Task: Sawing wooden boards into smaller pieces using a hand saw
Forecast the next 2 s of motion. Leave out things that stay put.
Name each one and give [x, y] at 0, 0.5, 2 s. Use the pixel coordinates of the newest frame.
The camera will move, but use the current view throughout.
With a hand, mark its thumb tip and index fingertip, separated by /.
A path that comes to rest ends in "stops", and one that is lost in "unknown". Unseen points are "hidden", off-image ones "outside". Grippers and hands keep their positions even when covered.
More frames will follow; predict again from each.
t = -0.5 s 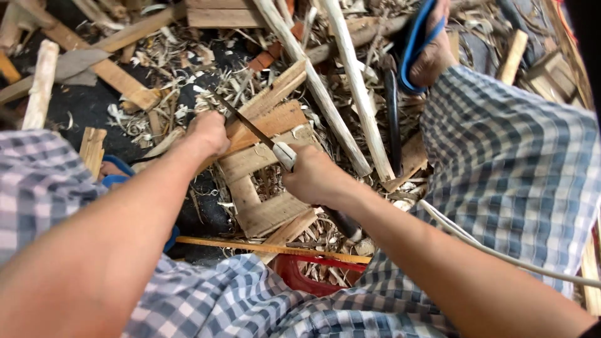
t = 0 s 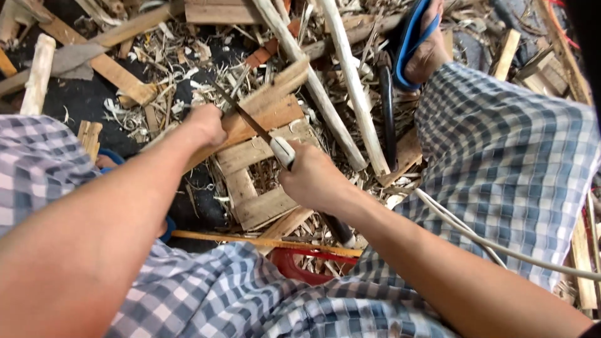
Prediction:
hand saw with white and black handle: [281, 149] [275, 139] [293, 161]
long pale wooden board: [248, 109] [235, 121] [237, 108]
left hand: [220, 146]/[213, 137] [221, 134]/[210, 124] [213, 130]/[205, 98]
right hand: [288, 182]/[282, 148] [275, 168]/[271, 148] [299, 188]/[292, 168]

